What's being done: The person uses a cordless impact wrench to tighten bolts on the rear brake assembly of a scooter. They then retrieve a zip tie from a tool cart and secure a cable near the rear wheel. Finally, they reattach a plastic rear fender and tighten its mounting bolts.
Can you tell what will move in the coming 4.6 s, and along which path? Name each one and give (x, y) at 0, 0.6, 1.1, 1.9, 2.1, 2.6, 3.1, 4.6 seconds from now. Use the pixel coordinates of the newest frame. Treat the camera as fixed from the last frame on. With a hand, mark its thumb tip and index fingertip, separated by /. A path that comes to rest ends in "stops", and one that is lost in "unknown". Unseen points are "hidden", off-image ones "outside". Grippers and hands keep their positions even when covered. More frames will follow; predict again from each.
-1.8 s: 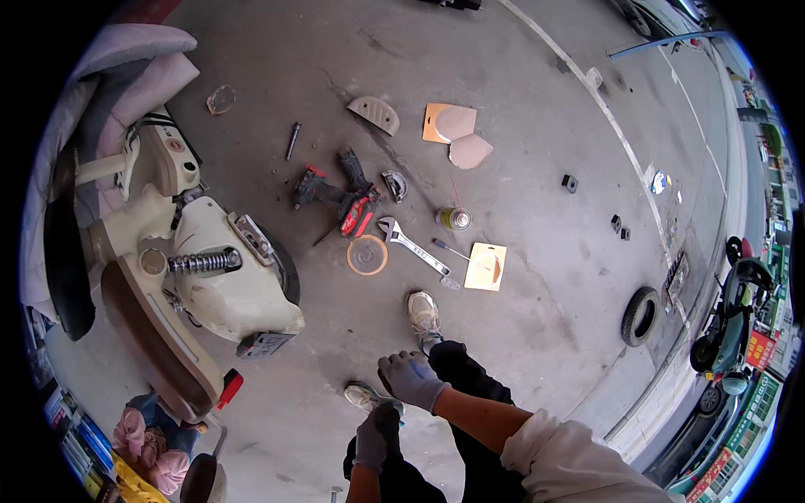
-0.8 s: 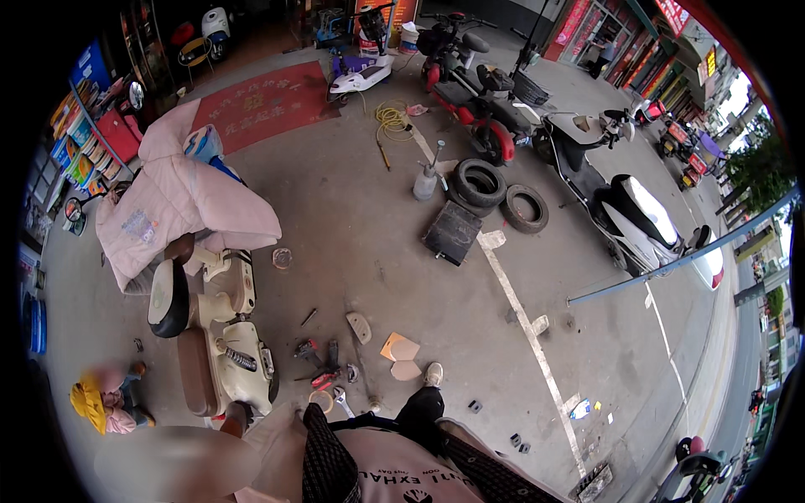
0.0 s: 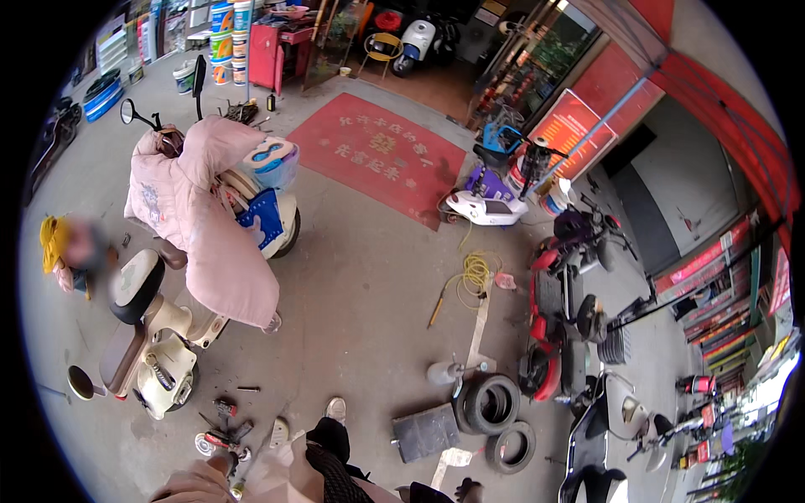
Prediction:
left hand: (243, 441)/(244, 446) (289, 273)/(291, 275) (299, 193)/(301, 195) (273, 111)/(276, 114) (273, 104)/(275, 107) (249, 63)/(248, 67) (267, 72)/(268, 76) (273, 13)/(267, 12)
right hand: (459, 456)/(459, 461) (454, 286)/(453, 294) (419, 141)/(421, 148) (353, 81)/(351, 84) (327, 61)/(328, 63) (281, 16)/(283, 17) (280, 5)/(279, 4) outside/(272, 2)

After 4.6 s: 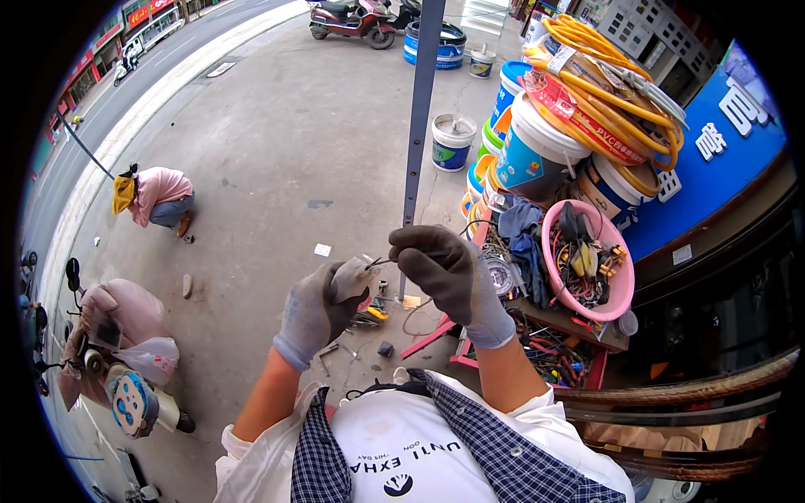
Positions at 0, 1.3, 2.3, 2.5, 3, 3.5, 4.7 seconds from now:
clear plastic bag of zip ties: (350, 279) (340, 275) (347, 282) (368, 270) (436, 263) (583, 250) (583, 250)
bunch of black zip ties: (380, 263) (496, 216) (477, 224) (462, 268) (583, 228) (515, 240) (162, 374)
left hand: (362, 294)/(353, 269) (349, 289)/(337, 269) (362, 290)/(353, 272) (377, 283)/(369, 269) (445, 271)/(448, 254) (461, 239)/(469, 240) (221, 422)/(224, 414)
right hand: (404, 254)/(395, 243) (509, 203)/(501, 200) (468, 202)/(451, 208) (455, 236)/(436, 226) (612, 222)/(585, 224) (509, 243)/(489, 253) (187, 373)/(190, 363)

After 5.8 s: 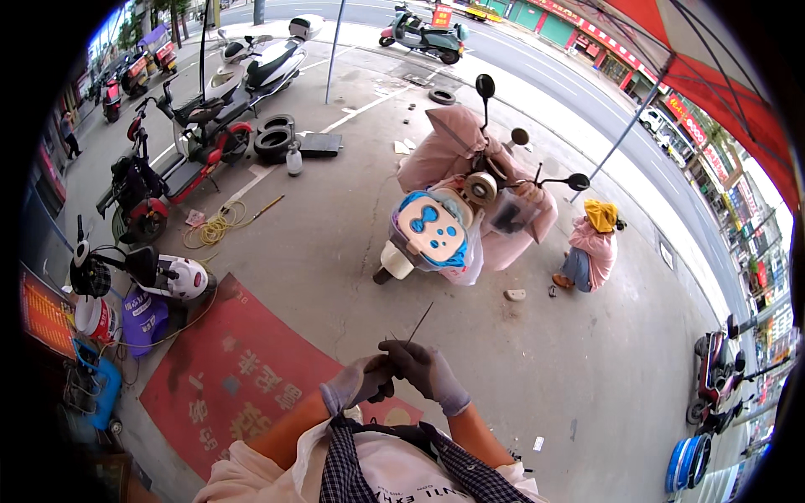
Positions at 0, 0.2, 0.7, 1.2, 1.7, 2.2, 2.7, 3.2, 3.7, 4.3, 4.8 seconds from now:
bunch of black zip ties: (410, 337) (340, 292) (264, 179) (320, 113) (363, 93) (414, 100) (418, 153) (413, 201) (410, 198) (419, 183) (419, 183)
left hand: (391, 370)/(398, 377) (337, 316)/(346, 325) (259, 194)/(269, 200) (307, 112)/(308, 124) (358, 86)/(356, 94) (400, 89)/(396, 93) (408, 129)/(404, 133) (427, 174)/(423, 177) (454, 187)/(457, 190) (458, 185)/(462, 189) (452, 190)/(455, 193)
right hand: (394, 350)/(384, 351) (329, 296)/(320, 302) (257, 176)/(255, 183) (311, 103)/(308, 109) (362, 83)/(359, 87) (411, 88)/(407, 89) (422, 147)/(417, 146) (410, 193)/(408, 197) (410, 197)/(409, 201) (433, 192)/(430, 195) (449, 193)/(448, 194)

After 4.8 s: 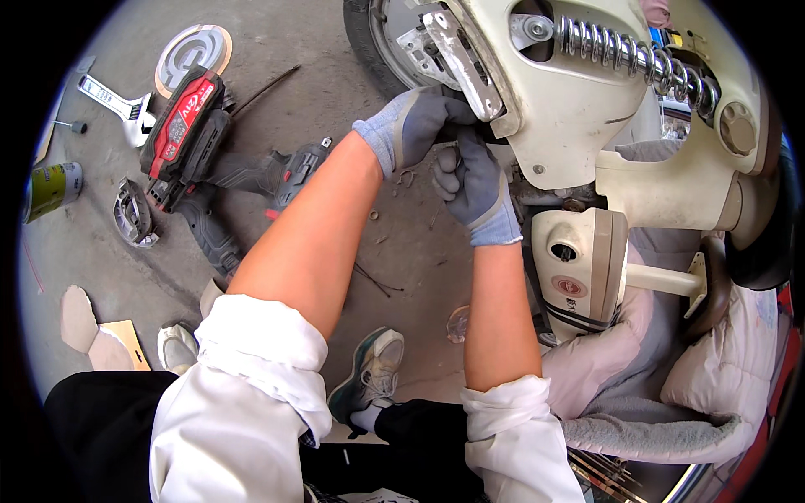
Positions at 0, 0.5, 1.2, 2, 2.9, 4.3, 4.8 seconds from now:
single black zip tie: (455, 163) (447, 216) (449, 185) (446, 184) (451, 168) (480, 144) hidden
left hand: (464, 117)/(481, 111) (474, 145)/(478, 137) (468, 107)/(484, 95) (454, 87)/(461, 63) (461, 127)/(483, 118) (497, 122)/(506, 95) (489, 116)/(499, 115)
right hand: (465, 134)/(446, 135) (462, 164)/(443, 164) (476, 150)/(471, 134) (482, 148)/(479, 133) (487, 127)/(476, 112) (496, 139)/(491, 135) (495, 138)/(489, 130)

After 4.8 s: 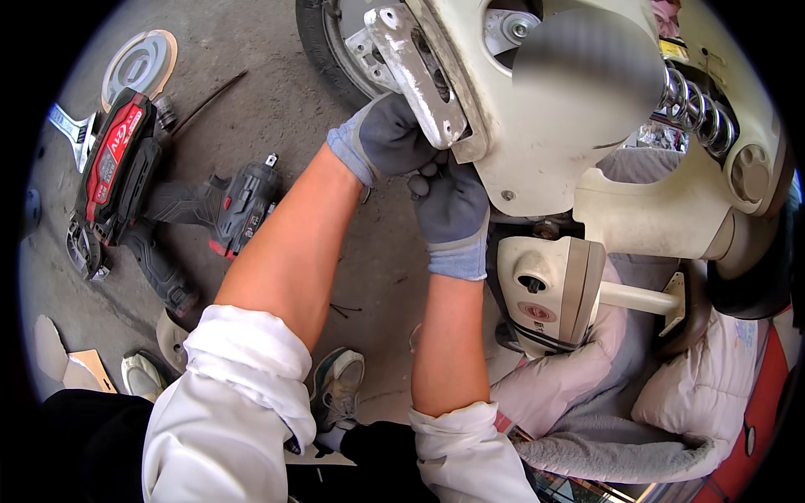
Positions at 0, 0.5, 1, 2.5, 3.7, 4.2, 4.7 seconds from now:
single black zip tie: hidden hidden hidden hidden (448, 163) (422, 144) (415, 139)
left hand: (455, 129)/(466, 127) (456, 122)/(470, 121) (467, 120)/(477, 116) (469, 120)/(474, 110) (451, 144)/(443, 139) (409, 159)/(393, 163) (422, 153)/(399, 158)
right hand: (460, 154)/(454, 144) (459, 158)/(452, 150) (455, 156)/(443, 155) (482, 170)/(474, 141) (467, 176)/(450, 181) (454, 143)/(433, 121) (440, 134)/(419, 126)

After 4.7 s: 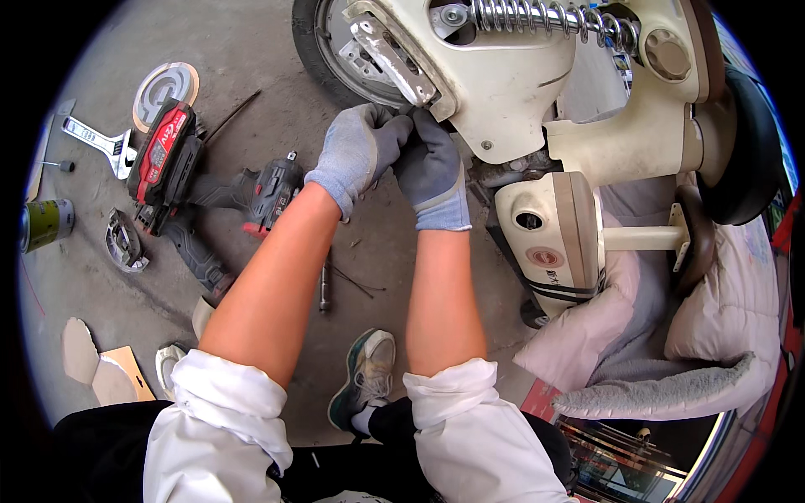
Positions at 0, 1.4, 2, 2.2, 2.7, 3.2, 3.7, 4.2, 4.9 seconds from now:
single black zip tie: (402, 121) (411, 144) (394, 141) (385, 156) (386, 145) (398, 127) (409, 126) (416, 121) (409, 144)
left hand: (410, 129)/(394, 139) (432, 125)/(421, 132) (421, 109)/(415, 108) (418, 111)/(412, 107) (422, 110)/(415, 109) (416, 107)/(413, 103) (412, 115)/(414, 111) (412, 136)/(415, 128) (413, 129)/(415, 119)
right hand: (421, 113)/(404, 110) (434, 131)/(419, 132) (425, 124)/(395, 124) (420, 123)/(395, 122) (417, 123)/(397, 123) (406, 133)/(389, 135) (404, 139)/(398, 140) (405, 142)/(395, 151) (399, 163)/(386, 165)

